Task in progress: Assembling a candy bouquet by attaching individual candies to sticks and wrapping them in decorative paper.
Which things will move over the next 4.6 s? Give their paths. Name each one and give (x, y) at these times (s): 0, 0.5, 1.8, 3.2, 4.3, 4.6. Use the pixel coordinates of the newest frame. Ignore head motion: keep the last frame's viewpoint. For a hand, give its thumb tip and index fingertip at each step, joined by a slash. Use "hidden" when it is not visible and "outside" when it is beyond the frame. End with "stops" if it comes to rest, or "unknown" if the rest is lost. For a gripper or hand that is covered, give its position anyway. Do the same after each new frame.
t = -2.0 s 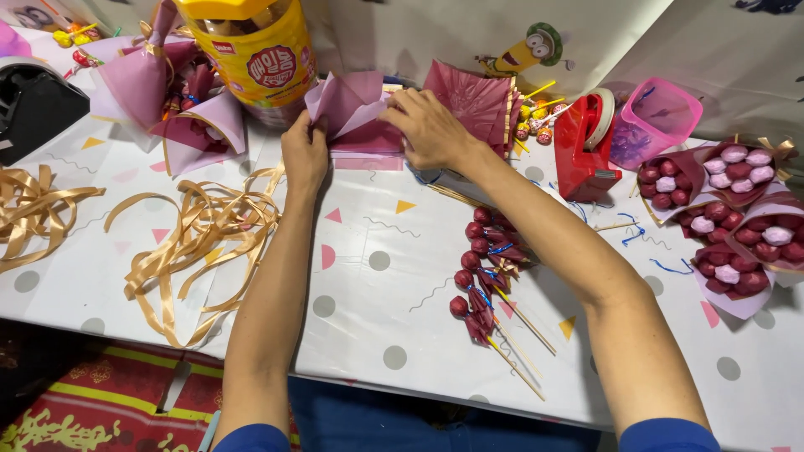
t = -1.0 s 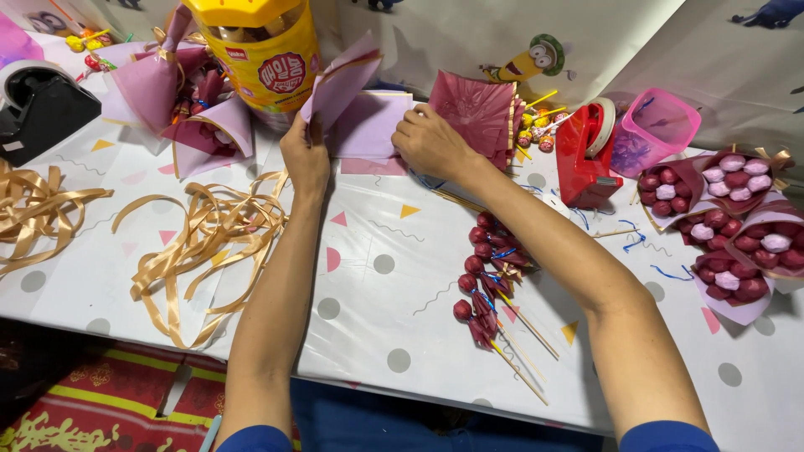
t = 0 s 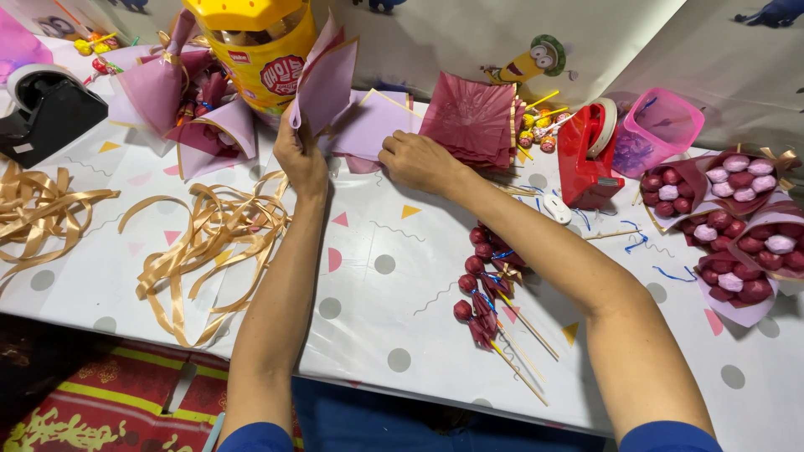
lilac gold-edged paper sheet: (325, 80) (312, 75) (491, 206) (307, 98) (329, 103) (363, 101)
lilac gold-edged paper sheet: (374, 127) (373, 97) (395, 133) (401, 130) (484, 134) (416, 117)
left hand: (303, 115)/(300, 96) (299, 116)/(290, 96) (475, 223)/(461, 163) (273, 142)/(252, 134) (294, 144)/(294, 135) (342, 142)/(327, 120)
right hand: (391, 159)/(395, 161) (409, 87)/(409, 96) (538, 182)/(537, 180) (416, 111)/(412, 111) (504, 138)/(509, 127) (414, 111)/(412, 104)

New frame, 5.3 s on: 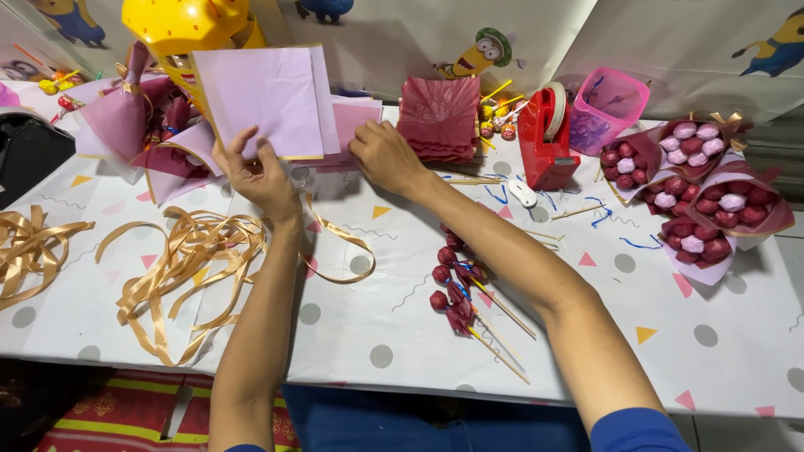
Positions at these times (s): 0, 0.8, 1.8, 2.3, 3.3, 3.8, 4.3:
lilac gold-edged paper sheet: (258, 102) (336, 107) (335, 107) (338, 112) (336, 101) (337, 102) (333, 95)
lilac gold-edged paper sheet: (327, 100) (348, 121) (340, 116) (342, 117) (361, 99) (363, 100) (357, 88)
left hand: (264, 137)/(255, 127) (321, 110)/(319, 108) (307, 109)/(311, 101) (322, 132)/(320, 110) (311, 119)/(311, 115) (309, 120)/(310, 114) (300, 116)/(308, 105)
right hand: (359, 157)/(357, 150) (354, 109)/(374, 103) (362, 114)/(361, 118) (360, 109)/(364, 109) (360, 146)/(365, 145) (334, 161)/(338, 159) (340, 126)/(343, 125)

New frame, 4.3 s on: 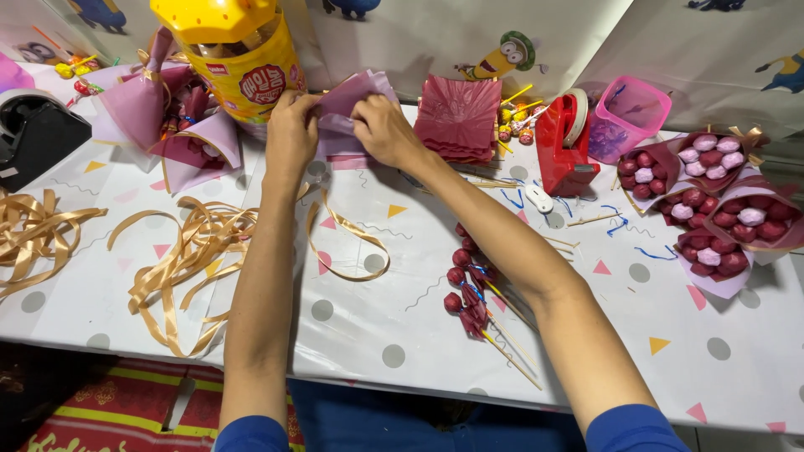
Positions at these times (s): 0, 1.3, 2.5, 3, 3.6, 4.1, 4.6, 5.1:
lilac gold-edged paper sheet: (349, 94) (404, 91) (283, 42) (333, 56) (374, 142) stops
lilac gold-edged wrapping square: hidden hidden (417, 111) (490, 147) (574, 192) (484, 171) (386, 148) (416, 151)
left hand: (315, 113)/(324, 102) (340, 86)/(345, 86) (247, 79)/(243, 85) (299, 93)/(295, 102) (354, 133)/(352, 134) (424, 190)/(470, 173) (388, 163)/(373, 146) (376, 167)/(389, 190)
right hand: (354, 125)/(357, 125) (491, 164)/(492, 152) (463, 105)/(468, 94) (539, 132)/(540, 125) (604, 202)/(616, 195) (530, 178)/(534, 164) (508, 144)/(502, 134) (519, 130)/(535, 109)

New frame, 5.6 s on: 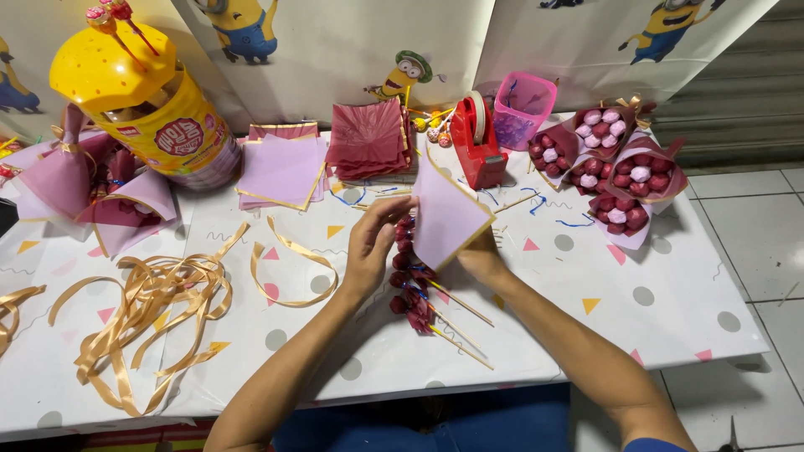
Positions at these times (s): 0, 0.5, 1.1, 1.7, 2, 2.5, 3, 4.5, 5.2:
lilac gold-edged wrapping square: (446, 211) (435, 184) (432, 173) (419, 200) (435, 198) (438, 224) (443, 225) (422, 223) (432, 219)
yellow lollipop on a stick: (427, 157) (426, 197) (428, 191) (422, 200) (426, 204) (432, 212) (440, 221) (422, 221) (432, 219)
left hand: (390, 223)/(407, 196) (404, 174)/(412, 162) (395, 163)/(419, 152) (403, 174)/(426, 165) (422, 176)/(427, 153) (436, 186)/(427, 153) (481, 218)/(474, 223) (420, 227)/(416, 236) (424, 217)/(424, 222)
right hand: (422, 213)/(428, 217) (448, 209)/(435, 203) (447, 208)/(438, 220) (438, 218)/(427, 226) (442, 215)/(432, 225) (438, 223)/(439, 242) (444, 226)/(445, 239) (417, 238)/(420, 217) (430, 199)/(429, 230)

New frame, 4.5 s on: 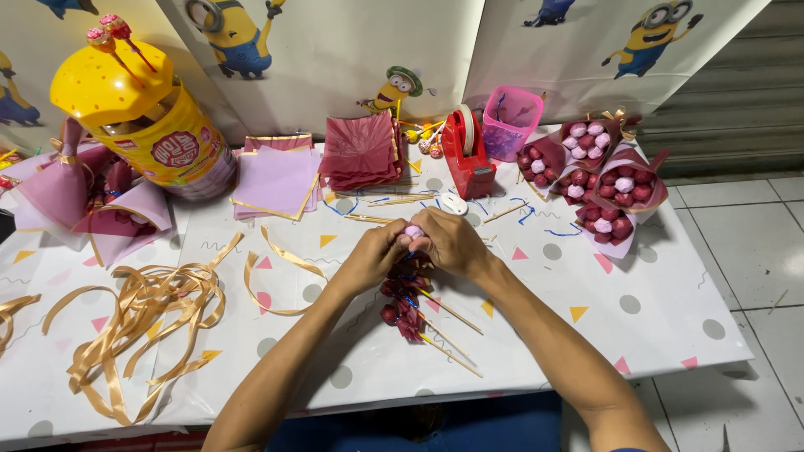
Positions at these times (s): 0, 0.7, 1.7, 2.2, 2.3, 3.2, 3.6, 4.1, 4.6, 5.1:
lilac gold-edged wrapping square: (413, 234) (424, 230) (323, 193) (335, 201) (334, 200) (308, 195) (317, 195) (329, 198) (407, 242) (408, 238)
yellow lollipop on a stick: (413, 232) (424, 230) (323, 193) (335, 201) (334, 200) (308, 195) (317, 195) (329, 198) (407, 242) (408, 238)
blue twist tie: hidden hidden hidden (505, 88) (511, 82) (529, 84) (531, 81) (530, 80) (434, 201) (395, 227)
left hand: (412, 238)/(408, 247) (416, 228)/(416, 233) (313, 197)/(315, 203) (322, 204)/(325, 208) (320, 203)/(323, 208) (295, 198)/(301, 202) (304, 198)/(309, 201) (315, 200)/(321, 203) (392, 236)/(403, 239) (401, 233)/(404, 235)
right hand: (408, 249)/(412, 228) (422, 210)/(421, 241) (507, 118)/(509, 124) (493, 104)/(505, 100) (498, 93)/(505, 104) (519, 85)/(522, 81) (526, 74)/(526, 75) (549, 78)/(545, 74) (445, 188)/(448, 192) (417, 231)/(419, 233)

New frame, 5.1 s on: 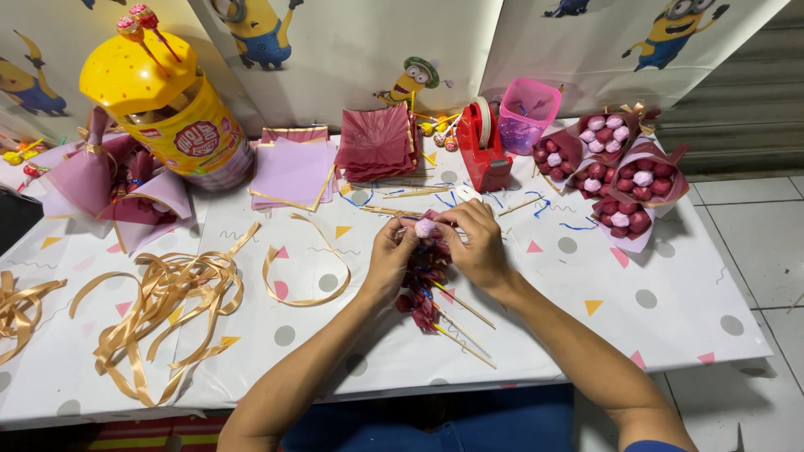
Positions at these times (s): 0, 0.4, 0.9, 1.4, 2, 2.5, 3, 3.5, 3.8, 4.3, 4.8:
lilac gold-edged wrapping square: (425, 229) (416, 226) (406, 221) (432, 241) (418, 228) (360, 195) (425, 228) (420, 223) (432, 221) (440, 224) (427, 220)
yellow lollipop on a stick: (425, 229) (416, 226) (406, 221) (432, 241) (418, 228) (360, 195) (425, 228) (420, 223) (432, 221) (440, 224) (427, 220)
blue twist tie: (412, 217) (436, 223) (436, 190) (422, 227) (437, 220) (330, 161) (422, 239) (422, 231) (429, 236) hidden hidden
left hand: (417, 224)/(419, 226) (413, 222)/(411, 228) (401, 215)/(402, 221) (425, 236)/(428, 234) (413, 221)/(412, 226) (351, 192)/(352, 195) (413, 226)/(414, 223) (408, 219)/(411, 218) (417, 221)/(425, 218) (423, 224)/(435, 224) (413, 223)/(420, 217)
right hand: (434, 221)/(436, 223) (449, 212)/(452, 219) (469, 199)/(470, 204) (434, 238)/(433, 239) (454, 213)/(455, 222) (529, 171)/(527, 172) (430, 233)/(425, 226) (430, 238)/(422, 232) (436, 229)/(417, 226) (427, 231)/(431, 233) (428, 226)/(432, 239)

